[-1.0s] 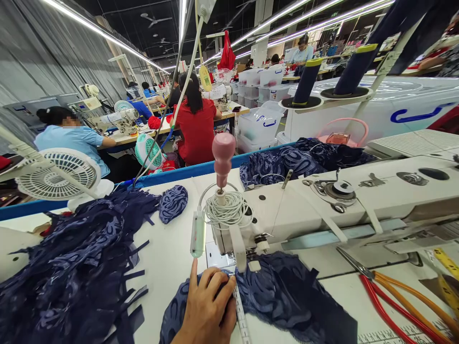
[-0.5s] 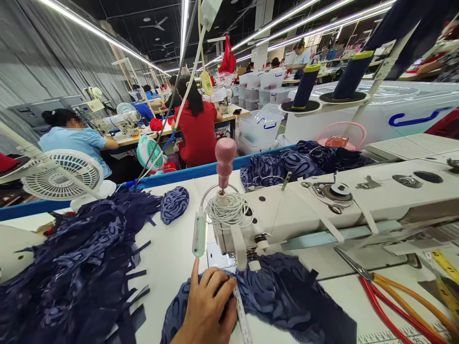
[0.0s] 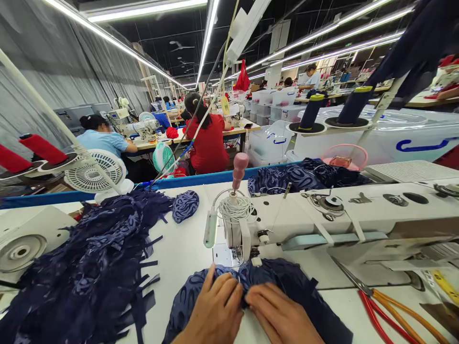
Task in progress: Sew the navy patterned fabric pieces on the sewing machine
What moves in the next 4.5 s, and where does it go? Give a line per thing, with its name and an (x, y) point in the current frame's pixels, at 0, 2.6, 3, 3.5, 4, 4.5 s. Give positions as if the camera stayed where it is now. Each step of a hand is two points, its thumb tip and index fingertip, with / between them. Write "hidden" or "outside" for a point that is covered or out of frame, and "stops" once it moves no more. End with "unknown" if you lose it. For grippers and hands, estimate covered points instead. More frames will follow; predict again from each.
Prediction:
navy patterned two-cup garment: (255, 291) (245, 314) (246, 315) (249, 284) (251, 289) (248, 296)
left hand: (244, 305)/(244, 286) (230, 312)/(236, 326) (228, 307)/(236, 315) (229, 300)/(239, 286) (250, 324)/(248, 299) (250, 339)/(248, 300)

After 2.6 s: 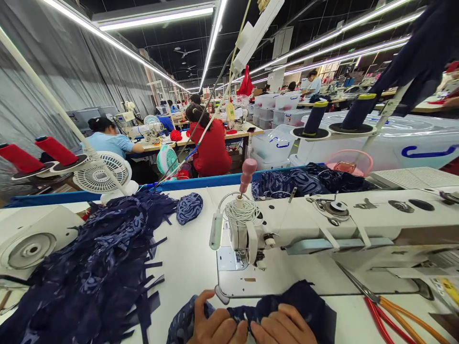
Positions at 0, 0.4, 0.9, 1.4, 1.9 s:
navy patterned two-cup garment: (251, 317) (252, 319) (254, 288) (256, 293) (253, 300)
left hand: (236, 315)/(242, 329) (234, 310)/(241, 318) (234, 303)/(244, 289) (255, 328)/(253, 303) (256, 343)/(253, 304)

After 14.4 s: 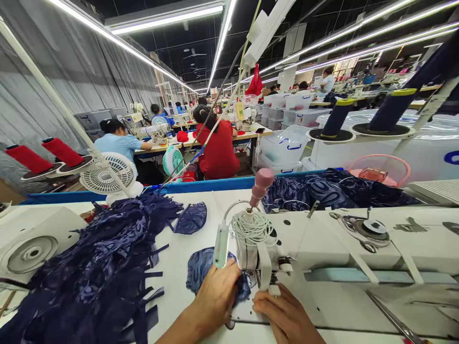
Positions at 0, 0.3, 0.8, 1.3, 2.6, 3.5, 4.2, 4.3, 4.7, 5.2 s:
navy patterned fabric cup piece: (214, 273) (214, 268) (213, 268) (215, 267) stops
left hand: (231, 286)/(245, 275) (231, 283)/(247, 280) (221, 304)/(247, 293) (226, 298)/(245, 291) (234, 289)/(237, 296) (241, 279)/(242, 290) (238, 279)/(241, 289) (235, 282)/(243, 285) (237, 289)/(247, 289) (237, 289)/(246, 291)
right hand: (271, 308)/(255, 312) (278, 303)/(265, 317) (290, 268)/(297, 272) (276, 271)/(280, 266) (250, 293)/(250, 304) (263, 308)/(245, 292) (267, 297)/(245, 281) (267, 297)/(245, 282) (268, 294)/(262, 308) (267, 296)/(247, 282)

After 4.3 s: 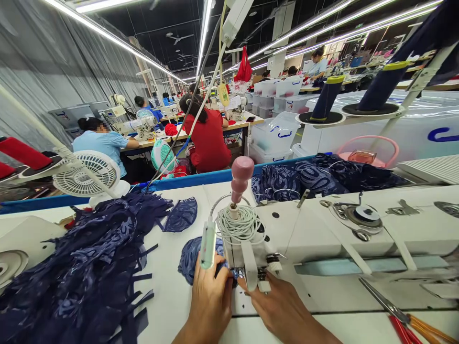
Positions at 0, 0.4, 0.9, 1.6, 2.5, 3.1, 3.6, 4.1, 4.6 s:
navy patterned fabric cup piece: (207, 262) (206, 262) (207, 263) (205, 256) (207, 249) (206, 248) (206, 250) stops
left hand: (226, 278)/(235, 280) (228, 285)/(239, 283) (228, 285)/(237, 285) (229, 283)/(237, 278) (218, 278)/(234, 270) (220, 275)/(235, 264) (217, 279)/(234, 271) stops
right hand: (259, 289)/(237, 276) (260, 286)/(254, 301) (259, 289)/(238, 276) (264, 285)/(250, 286) (268, 288)/(264, 301) (268, 281)/(255, 280) (271, 274)/(260, 278) (269, 280)/(260, 280) (271, 276)/(262, 279)

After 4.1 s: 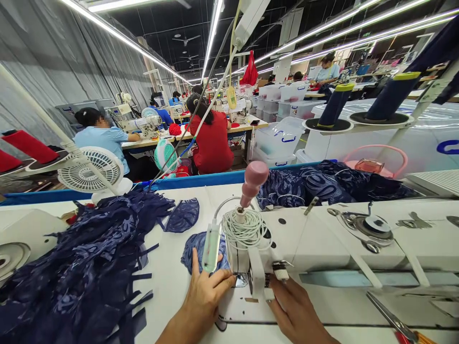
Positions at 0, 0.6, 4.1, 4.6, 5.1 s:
navy patterned fabric cup piece: (183, 215) (183, 215) (203, 342) (211, 332) (218, 324)
left hand: (219, 288)/(237, 277) (220, 283)/(237, 274) outside unknown

